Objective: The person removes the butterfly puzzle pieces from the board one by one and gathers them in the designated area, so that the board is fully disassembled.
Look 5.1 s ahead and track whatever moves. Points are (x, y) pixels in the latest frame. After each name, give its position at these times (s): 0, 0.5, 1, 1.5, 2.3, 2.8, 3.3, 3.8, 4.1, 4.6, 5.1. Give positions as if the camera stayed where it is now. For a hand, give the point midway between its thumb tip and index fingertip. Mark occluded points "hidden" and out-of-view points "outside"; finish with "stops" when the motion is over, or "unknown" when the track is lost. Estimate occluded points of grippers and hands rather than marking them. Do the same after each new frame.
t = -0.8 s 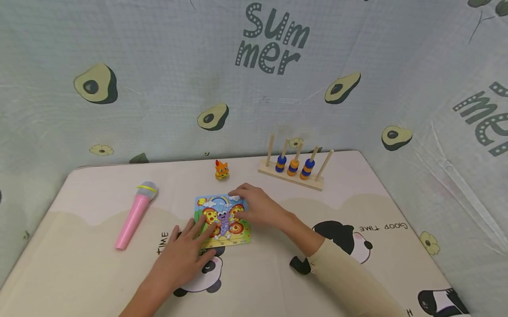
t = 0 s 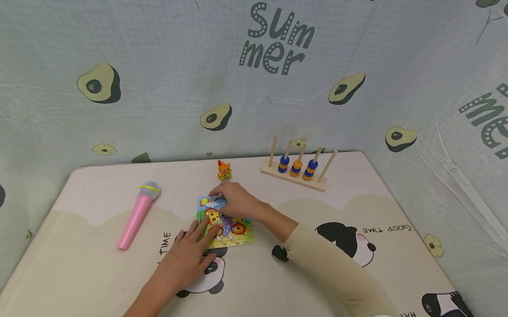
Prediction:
puzzle piece with sun: (206, 204) (206, 204) (206, 204) (207, 204) (207, 204) (215, 201) (231, 194) (247, 192) (254, 191) (257, 193) (258, 196)
right hand: (211, 204) (207, 204) (206, 205) (206, 204) (205, 205) (213, 203) (228, 196) (244, 193) (251, 193) (254, 194) (256, 196)

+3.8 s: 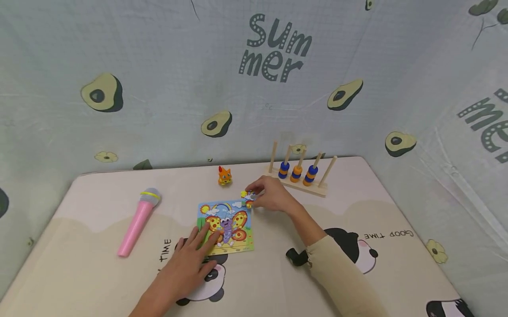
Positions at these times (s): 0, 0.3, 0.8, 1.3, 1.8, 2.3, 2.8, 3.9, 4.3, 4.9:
puzzle piece with sun: (248, 197) (254, 196) (257, 198) (259, 201) stops
right hand: (245, 199) (251, 198) (255, 199) (257, 201) (258, 202) (257, 202) (245, 200) (222, 210) stops

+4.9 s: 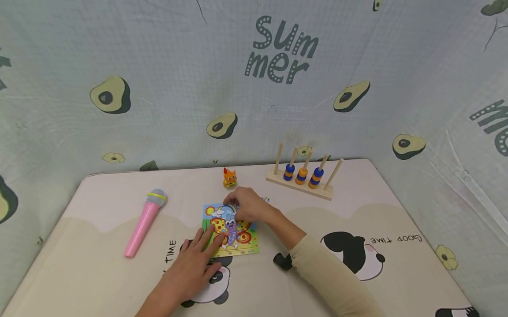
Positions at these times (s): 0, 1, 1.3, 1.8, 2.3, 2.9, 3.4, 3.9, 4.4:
puzzle piece with rainbow: (228, 210) (227, 210) (227, 210) (226, 211) (227, 210) (238, 207) (253, 205) (265, 202) (272, 200)
right hand: (226, 212) (225, 213) (225, 214) (222, 214) (223, 213) (236, 209) (250, 206) (263, 203) (272, 202)

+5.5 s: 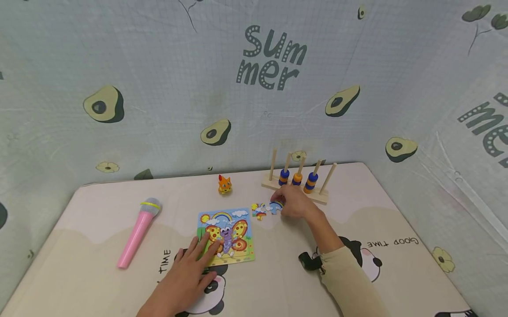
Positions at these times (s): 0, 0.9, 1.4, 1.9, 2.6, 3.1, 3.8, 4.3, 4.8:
right hand: (275, 208) (275, 206) (253, 209) (236, 215) stops

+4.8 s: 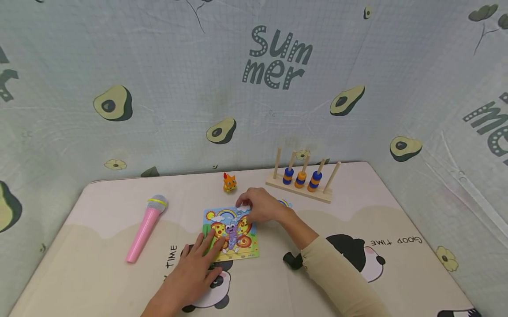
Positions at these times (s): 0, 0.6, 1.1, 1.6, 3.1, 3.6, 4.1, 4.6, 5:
puzzle piece with cloud and wing tip: (245, 210) (255, 210) (268, 207) (280, 206) (298, 205) stops
right hand: (238, 215) (249, 211) (262, 208) (276, 207) (295, 205) (296, 205) (295, 204) (277, 206) (253, 213)

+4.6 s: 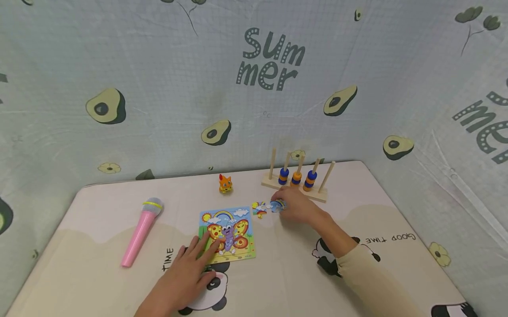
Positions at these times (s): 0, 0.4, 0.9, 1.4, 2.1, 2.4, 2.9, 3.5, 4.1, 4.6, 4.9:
puzzle piece with yellow wing and greenery: (209, 232) (209, 232) (209, 232) (209, 232) (210, 232) (210, 231) (210, 231) (210, 231) (212, 228) (226, 226) (234, 226)
left hand: (216, 257) (214, 268) stops
right hand: (273, 206) (249, 214) (221, 226) (208, 232) (209, 234) (208, 233) (208, 234) (205, 235) (207, 233) (218, 231) (227, 230)

